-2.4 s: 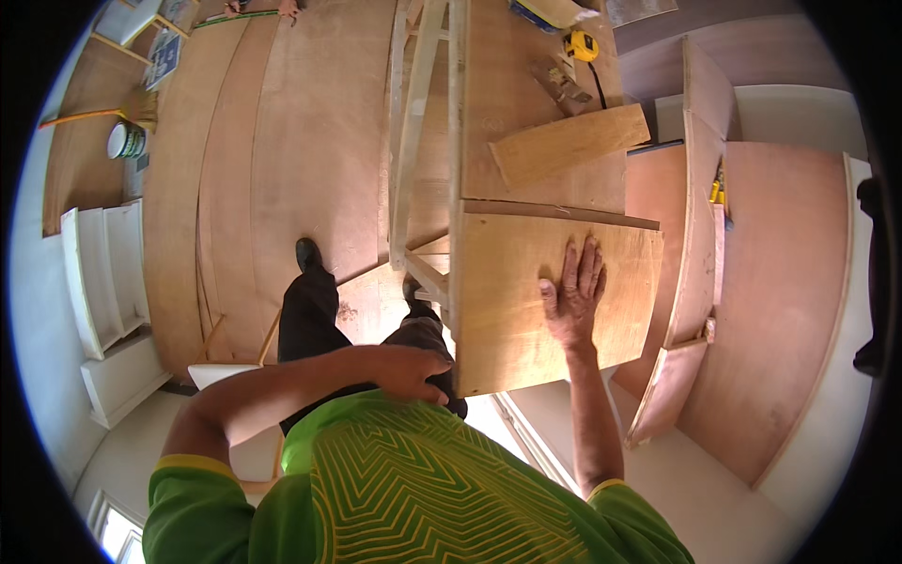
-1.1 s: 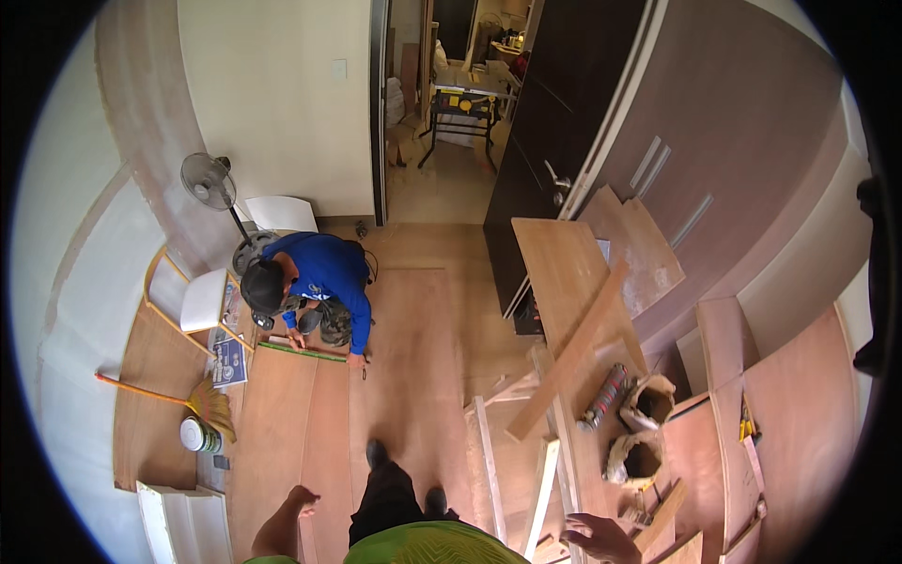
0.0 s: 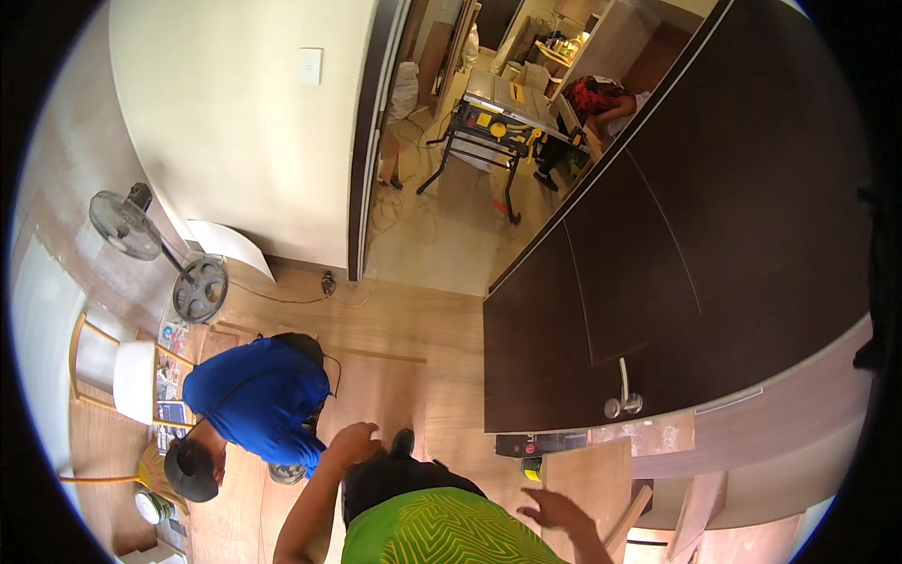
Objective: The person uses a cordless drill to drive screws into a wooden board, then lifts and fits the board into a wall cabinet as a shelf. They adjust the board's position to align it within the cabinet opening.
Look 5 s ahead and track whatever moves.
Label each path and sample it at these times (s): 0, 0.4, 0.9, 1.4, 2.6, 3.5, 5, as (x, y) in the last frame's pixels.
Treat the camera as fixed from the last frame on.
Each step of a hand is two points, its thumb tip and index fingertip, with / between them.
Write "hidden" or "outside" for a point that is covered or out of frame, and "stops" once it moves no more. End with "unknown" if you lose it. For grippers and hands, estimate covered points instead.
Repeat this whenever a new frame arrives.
left hand: (383, 445)/(375, 429) (369, 386)/(357, 378) (413, 256)/(406, 251) (411, 206)/(405, 206) (476, 164)/(470, 164) (536, 175)/(518, 180) (560, 199)/(542, 195)
right hand: (516, 512)/(523, 489) (520, 412)/(523, 398) (501, 411)/(504, 410) (487, 320)/(488, 322) (518, 258)/(519, 263) (565, 213)/(567, 219) (563, 220)/(568, 228)

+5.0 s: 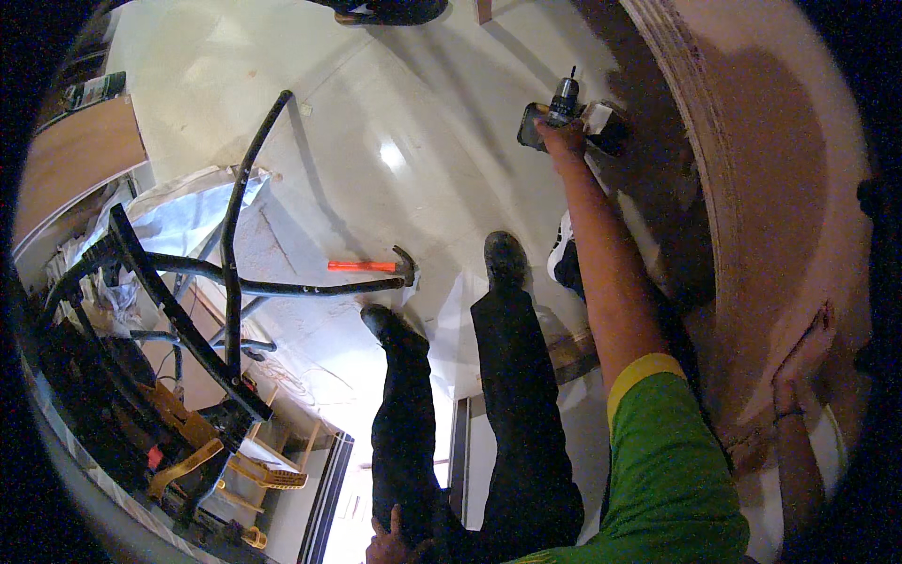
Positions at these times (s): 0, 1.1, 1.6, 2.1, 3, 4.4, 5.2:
grey and yellow cordless drill: (554, 113) (416, 416) (451, 473) (439, 455) (446, 463) (375, 497) outside
open cardboard screw box with white flap and blue side: (606, 127) (606, 127) (606, 127) (586, 142) (514, 181) (589, 525) (196, 552)
left hand: (429, 535)/(391, 497) (429, 436)/(394, 405) (465, 502)/(422, 456) (459, 480)/(422, 442) (459, 487)/(435, 456) (397, 506)/(387, 484) (344, 557)/(340, 550)
right hand: (529, 118)/(560, 115) (432, 413)/(441, 403) (605, 155)/(594, 159) (585, 158)/(582, 159) (517, 188)/(518, 177) (685, 407)/(689, 360) outside/(157, 562)

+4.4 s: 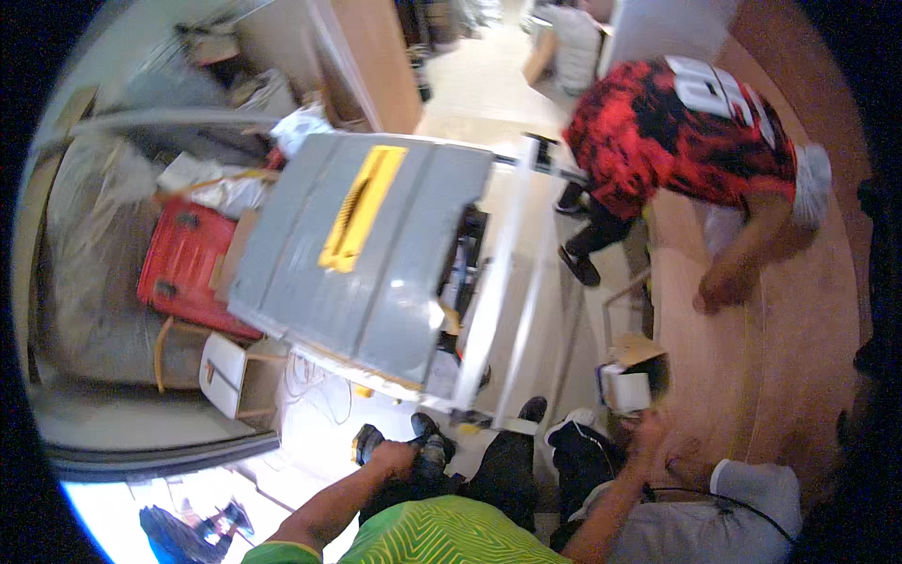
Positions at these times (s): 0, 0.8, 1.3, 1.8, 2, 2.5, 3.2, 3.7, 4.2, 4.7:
grey and yellow cordless drill: (411, 448) (263, 486) (255, 501) (283, 525) (284, 552) outside outside hidden hidden hidden
open cardboard screw box with white flap and blue side: (634, 381) (345, 332) (218, 392) (196, 450) (191, 485) outside outside outside outside hidden
left hand: (409, 469)/(412, 452) (268, 484)/(266, 478) (253, 495)/(254, 493) (276, 514)/(282, 518) (275, 543)/(280, 546) outside outside unknown
right hand: (641, 407)/(642, 403) (383, 309)/(376, 285) (224, 374)/(229, 372) (198, 429)/(201, 429) (189, 462)/(192, 461) (198, 552)/(203, 550) outside outside outside unknown

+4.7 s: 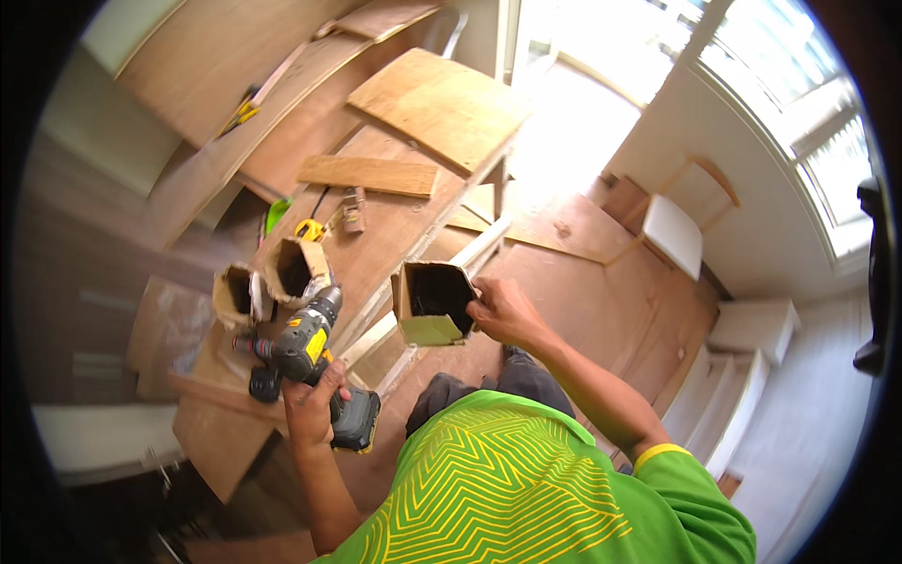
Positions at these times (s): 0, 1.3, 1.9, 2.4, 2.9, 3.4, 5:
grey and yellow cordless drill: (316, 355) (378, 384) (439, 385) (430, 384) (451, 277) (517, 213) (527, 190)
open cardboard screw box with white flap and blue side: (434, 302) (371, 251) stops
small dark screw: hidden hidden hidden hidden (505, 217) (538, 206) (521, 186)
left hand: (342, 362)/(333, 360) (402, 371)/(395, 377) (462, 363)/(454, 373) (456, 371)/(443, 377) (477, 291)/(462, 287) (545, 228)/(530, 228) (554, 199)/(534, 196)
right hand: (475, 306)/(473, 302) (369, 248)/(375, 246) (347, 240)/(346, 242) (343, 208)/(338, 212) (508, 213)/(500, 215) (543, 206)/(539, 207) (526, 181)/(515, 180)

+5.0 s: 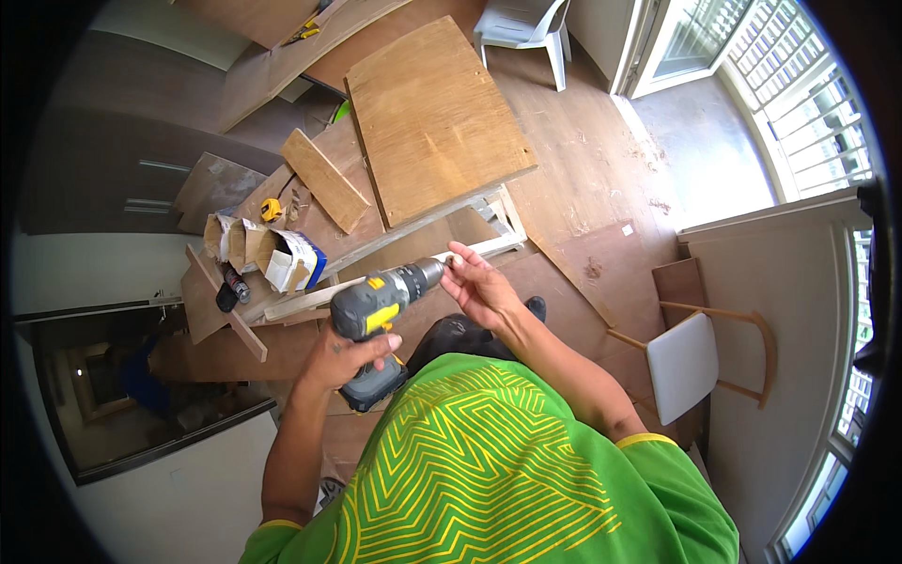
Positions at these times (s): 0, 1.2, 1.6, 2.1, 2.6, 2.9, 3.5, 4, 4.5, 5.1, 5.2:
grey and yellow cordless drill: (375, 313) (331, 209) (333, 203) (329, 199) (333, 200) (340, 204) (356, 214) (347, 203) (347, 210) (336, 224) (336, 223)
small dark screw: (450, 261) (398, 206) (400, 201) (400, 203) (400, 201) hidden hidden hidden hidden (400, 203) (400, 203)
left hand: (392, 339)/(388, 318) (335, 234)/(339, 219) (336, 230)/(337, 219) (331, 230)/(334, 219) (332, 231)/(338, 218) (338, 233)/(338, 231) (344, 239)/(343, 236) (331, 231)/(333, 228) (337, 238)/(333, 237) (334, 252)/(334, 247) (333, 253)/(333, 247)
right hand: (457, 258)/(454, 246) (458, 209)/(459, 215) (451, 201)/(457, 207) (436, 193)/(459, 208) (436, 221)/(427, 210) (445, 224)/(435, 210) (373, 69)/(377, 62) (370, 59)/(377, 57) (459, 89)/(492, 57) (473, 106)/(504, 100) (473, 106)/(503, 99)

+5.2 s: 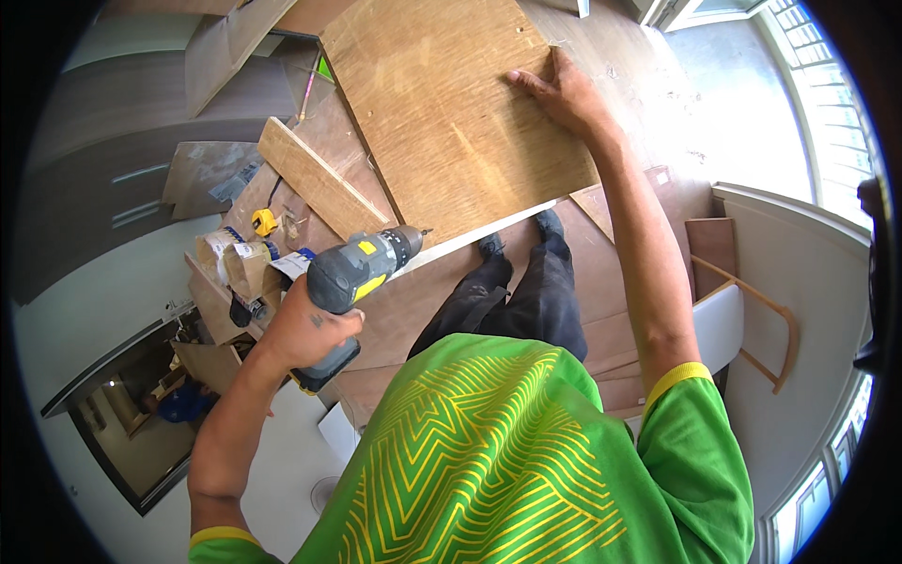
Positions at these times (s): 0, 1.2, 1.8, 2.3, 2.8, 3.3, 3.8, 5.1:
grey and yellow cordless drill: (352, 276) (358, 281) (360, 284) (365, 282) (325, 332) (374, 369) (398, 402) (372, 356)
left hand: (358, 320)/(356, 307) (360, 319)/(359, 302) (365, 318)/(361, 308) (371, 314)/(367, 302) (344, 367)/(329, 339) (394, 398)/(376, 372) (413, 419)/(404, 410) (378, 382)/(373, 361)
right hand: (508, 76)/(544, 60) (504, 77)/(543, 61) (501, 81)/(542, 61) (502, 81)/(544, 61) (513, 78)/(543, 66) (539, 62)/(557, 62) (410, 90)/(414, 81) (423, 283)/(428, 287)

